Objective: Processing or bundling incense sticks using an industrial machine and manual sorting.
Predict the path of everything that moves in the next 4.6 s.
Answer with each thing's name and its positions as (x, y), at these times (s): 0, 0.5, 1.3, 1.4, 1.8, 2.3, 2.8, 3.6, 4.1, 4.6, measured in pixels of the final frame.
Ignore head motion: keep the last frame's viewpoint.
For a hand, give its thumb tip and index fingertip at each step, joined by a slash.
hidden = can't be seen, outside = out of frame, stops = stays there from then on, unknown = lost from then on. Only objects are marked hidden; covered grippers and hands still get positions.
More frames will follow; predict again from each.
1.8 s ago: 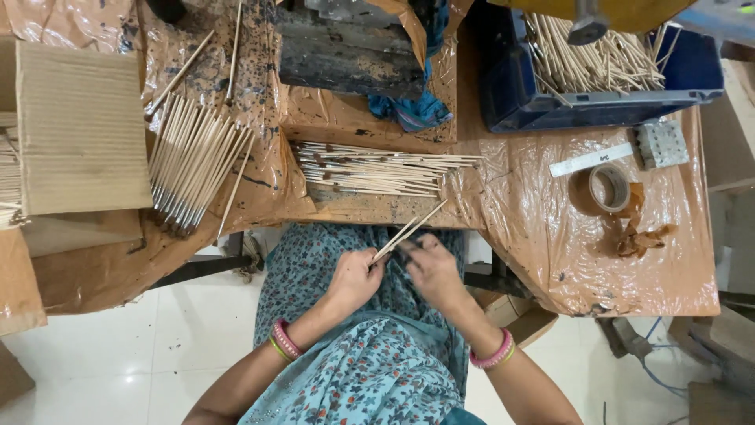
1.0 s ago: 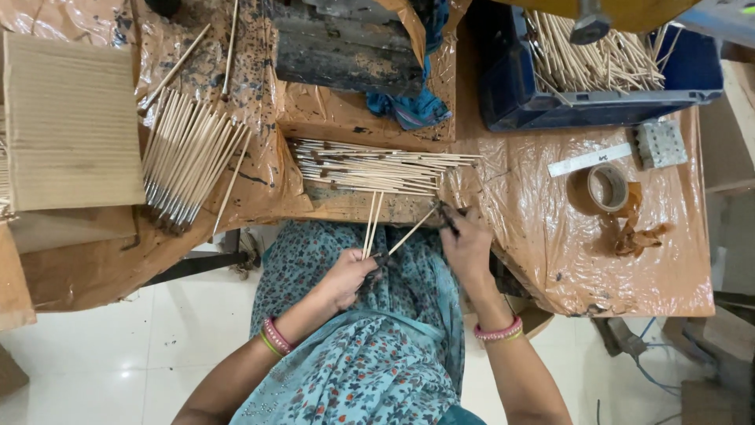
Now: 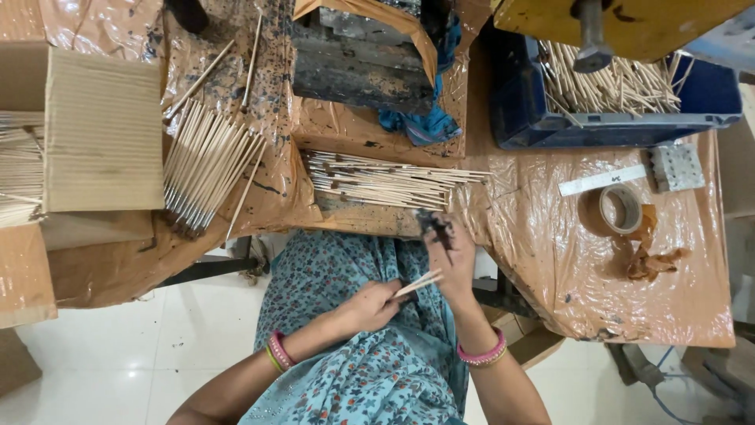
small bunch of wooden sticks: (413, 286) (364, 198) (382, 241) (381, 243) (354, 240) (361, 254) (356, 206) (385, 242) (384, 243) (377, 237)
left hand: (396, 300)/(397, 297) (345, 217)/(337, 213) (376, 258)/(368, 258) (377, 258)/(368, 259) (370, 270)/(375, 266) (363, 281)/(366, 274) (347, 221)/(346, 213) (380, 267)/(383, 271) (393, 266)/(394, 264) (396, 264)/(394, 274)
right hand: (433, 233)/(432, 224) (443, 239)/(433, 218) (455, 250)/(459, 237) (437, 257)/(440, 242) (469, 255)/(472, 246) (443, 226)/(437, 211) (444, 229)/(437, 216) (445, 249)/(445, 229) (461, 248)/(465, 236) (440, 261)/(436, 249)

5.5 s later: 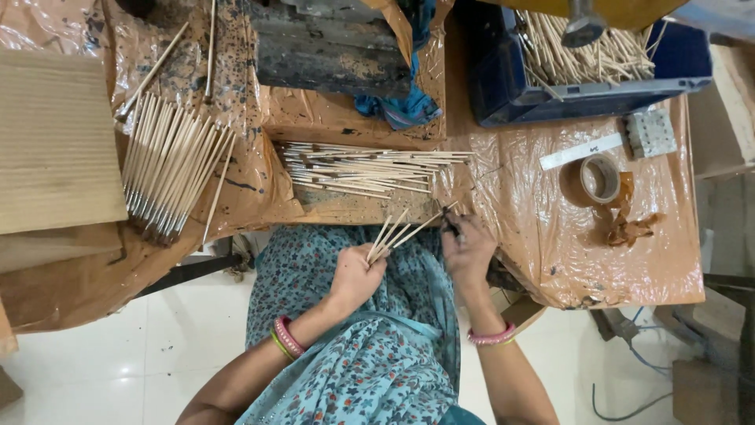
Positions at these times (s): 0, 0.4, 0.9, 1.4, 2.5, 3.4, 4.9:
small bunch of wooden sticks: (387, 238) (365, 223) (364, 224) (382, 232) (368, 245) hidden hidden
roll of brown tape: (595, 179) (595, 179) (595, 179) (595, 179) (595, 179) (595, 179) (613, 213)
left hand: (382, 256)/(386, 254) (385, 254)/(384, 262) (383, 253)/(384, 261) (384, 256)/(384, 258) (352, 265)/(350, 265) unknown
right hand: (443, 234)/(442, 221) (424, 249)/(425, 236) (427, 246)/(426, 231) (424, 252)/(423, 235) (422, 267)/(423, 252) (595, 143)/(684, 97) (644, 247)/(645, 230)

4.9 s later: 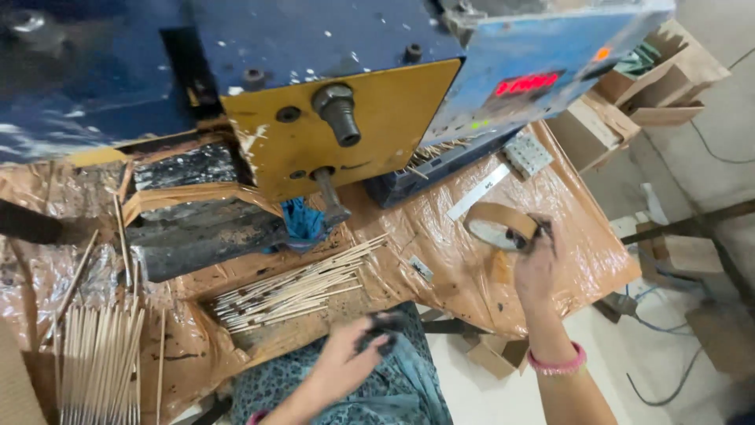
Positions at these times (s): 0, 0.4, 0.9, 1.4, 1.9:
roll of brown tape: (500, 226) (392, 280) (375, 179) hidden hidden
crumpled wad of brown tape: hidden hidden (106, 219) (80, 201) (104, 175)
left hand: (382, 345)/(397, 324) (340, 295)/(368, 296) (75, 229)/(120, 234) (77, 177)/(102, 171) (97, 171)/(121, 151)
right hand: (538, 239)/(531, 225) (436, 270)/(421, 244) (380, 166)/(394, 148) (364, 134)/(356, 128) (358, 125)/(346, 121)

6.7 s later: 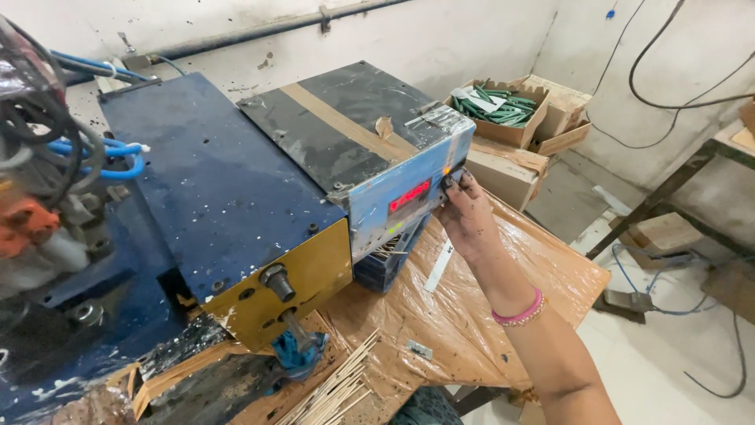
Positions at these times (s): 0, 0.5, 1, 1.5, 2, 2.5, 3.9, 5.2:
large bundle of wooden sticks: hidden hidden outside outside outside (55, 377) (41, 405) (45, 402)
right hand: (451, 185)/(446, 167) (440, 194)/(443, 172) (420, 240)/(418, 228) (312, 384)/(302, 366) (257, 327)/(230, 327) (290, 330)/(278, 321) (294, 332)/(279, 323) (277, 326)/(249, 321)

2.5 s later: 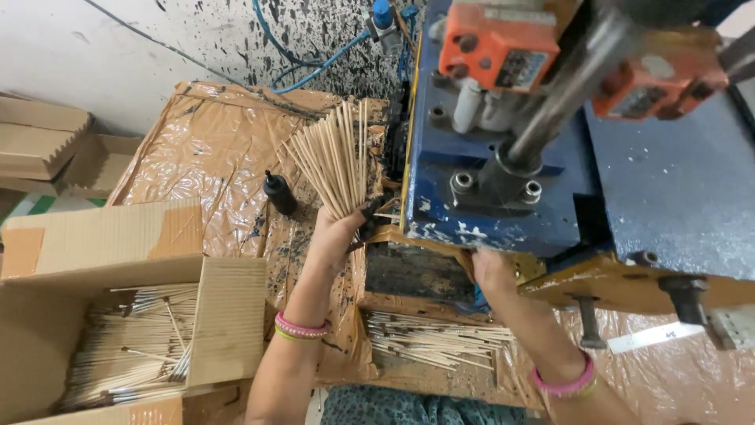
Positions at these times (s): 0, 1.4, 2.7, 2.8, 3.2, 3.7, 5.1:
large bundle of wooden sticks: (334, 163) (321, 176) (324, 176) (325, 178) (314, 182) (398, 312) (284, 280)
left hand: (361, 216)/(363, 204) (353, 231)/(356, 215) (357, 225)/(361, 222) (358, 226)/(363, 221) (348, 233)/(355, 224) (359, 330)/(374, 317) (324, 300)/(324, 280)
right hand: (488, 268)/(484, 252) (478, 267)/(473, 251) (482, 255)/(467, 234) (483, 266)/(472, 241) (485, 262)/(478, 251) (491, 323)/(495, 299) (550, 316)/(558, 300)

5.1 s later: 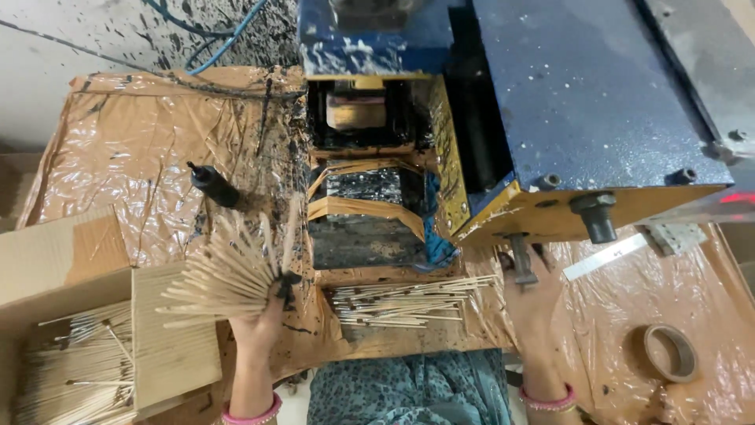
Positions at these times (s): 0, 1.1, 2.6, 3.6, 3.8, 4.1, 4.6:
large bundle of wooden sticks: (234, 272) (268, 150) (260, 149) (229, 165) (255, 146) (269, 149) (224, 245)
left hand: (282, 285)/(277, 265) (303, 195)/(307, 184) (298, 192)/(302, 184) (281, 210)/(284, 206) (298, 190)/(300, 181) (307, 196)/(310, 183) (284, 263)/(287, 252)
right hand: (509, 263)/(515, 246) (430, 207)/(421, 197) (446, 218)/(441, 207) (418, 221)/(400, 209) (428, 212)/(413, 192) (436, 214)/(437, 210) (515, 248)/(521, 236)

